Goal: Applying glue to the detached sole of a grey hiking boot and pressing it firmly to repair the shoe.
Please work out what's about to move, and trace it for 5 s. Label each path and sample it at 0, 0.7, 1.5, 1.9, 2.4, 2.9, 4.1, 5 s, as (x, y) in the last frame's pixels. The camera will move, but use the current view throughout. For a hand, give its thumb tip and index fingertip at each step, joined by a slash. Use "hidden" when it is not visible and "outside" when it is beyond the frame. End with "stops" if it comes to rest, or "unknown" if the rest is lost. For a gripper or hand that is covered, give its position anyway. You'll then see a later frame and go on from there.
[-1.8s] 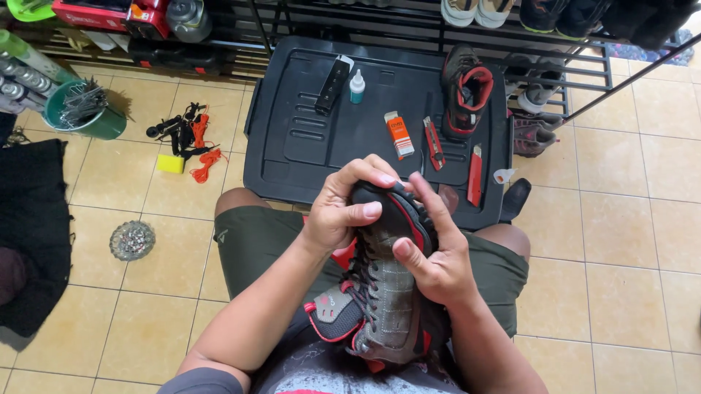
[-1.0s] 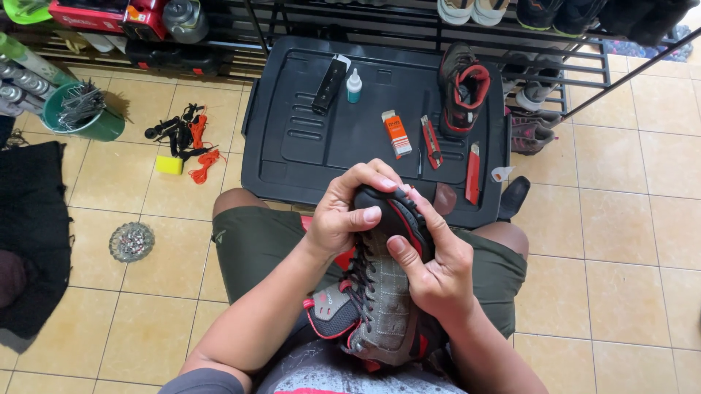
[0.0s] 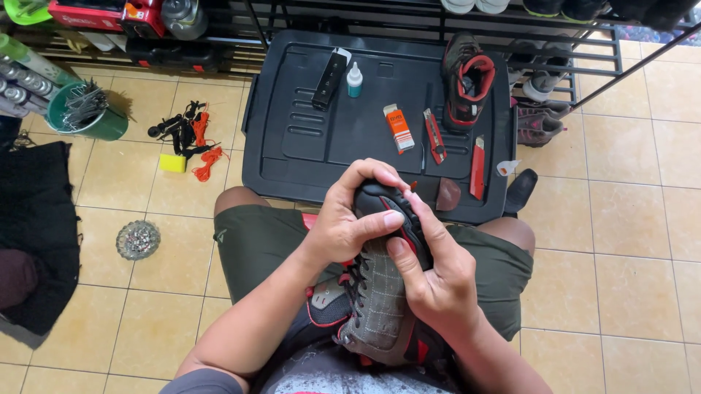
left hand: (399, 218)/(392, 185) (396, 232)/(395, 178) (403, 223)/(395, 184) (404, 223)/(394, 185) (404, 223)/(396, 186) (404, 224)/(394, 187) (390, 198)/(387, 162) (407, 231)/(385, 139)
right hand: (397, 241)/(415, 196) (394, 246)/(416, 206) (399, 240)/(416, 199) (399, 238)/(416, 201) (398, 239)/(417, 203) (397, 241)/(416, 203) (421, 219)/(404, 181) (430, 211)/(415, 176)

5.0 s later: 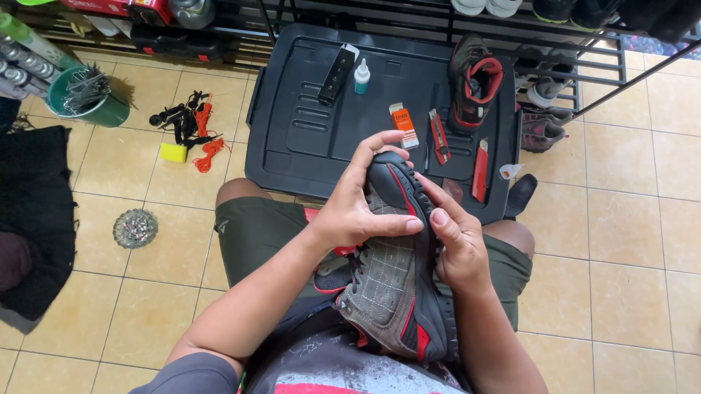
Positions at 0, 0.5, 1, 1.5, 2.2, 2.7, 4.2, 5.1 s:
grey hiking boot with red trim: (392, 262) (393, 263) (393, 265) (398, 272) (399, 252) (398, 254) (429, 240) (358, 164)
left hand: (415, 226)/(397, 134) (413, 230)/(396, 143) (414, 234)/(401, 151) (420, 244)/(412, 163) (376, 166)/(390, 124) (385, 177)/(396, 146) (409, 233)/(411, 166) (334, 156)/(319, 147)
right hand: (437, 208)/(423, 172) (436, 212)/(422, 177) (443, 211)/(420, 174) (441, 204)/(423, 159) (433, 207)/(433, 170) (429, 199)/(429, 174) (450, 193)/(429, 186) (389, 204)/(396, 188)

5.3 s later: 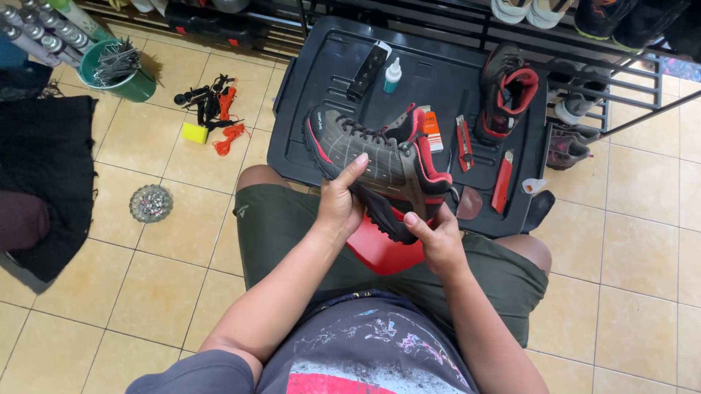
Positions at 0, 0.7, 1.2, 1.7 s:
grey hiking boot with red trim: (383, 170) (380, 178) (391, 152) (389, 153)
left hand: (366, 152)/(354, 141) (363, 164)/(335, 178) (400, 173)/(387, 149) (355, 209)/(351, 189)
right hand: (403, 211)/(412, 194) (380, 212)/(411, 192) (375, 190)/(408, 170) (394, 238)/(401, 218)

